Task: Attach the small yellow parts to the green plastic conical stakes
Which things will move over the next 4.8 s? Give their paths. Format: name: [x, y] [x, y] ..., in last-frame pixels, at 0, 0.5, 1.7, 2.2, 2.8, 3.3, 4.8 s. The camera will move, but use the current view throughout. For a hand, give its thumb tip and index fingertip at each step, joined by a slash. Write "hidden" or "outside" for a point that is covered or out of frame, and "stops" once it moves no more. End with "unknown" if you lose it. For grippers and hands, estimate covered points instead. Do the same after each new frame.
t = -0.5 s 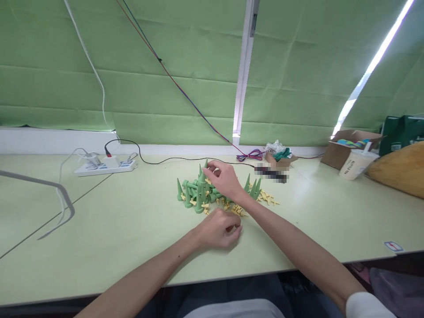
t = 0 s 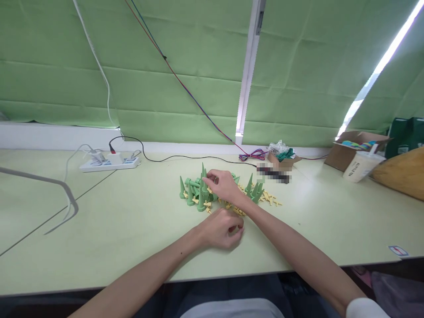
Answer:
green plastic conical stake: hidden hidden [215, 194] [218, 188] [232, 193] [230, 195] [223, 179]
left hand: [238, 231]/[232, 235] [238, 231]/[231, 235] [238, 232]/[230, 237] [246, 227]/[231, 233] [234, 202]/[232, 223] [231, 190]/[230, 201] [230, 188]/[224, 190]
right hand: [204, 179]/[206, 184] [217, 182]/[218, 188] [214, 200]/[214, 197] [217, 193]/[216, 185] [232, 199]/[229, 188] [229, 204]/[229, 189] [234, 196]/[233, 179]

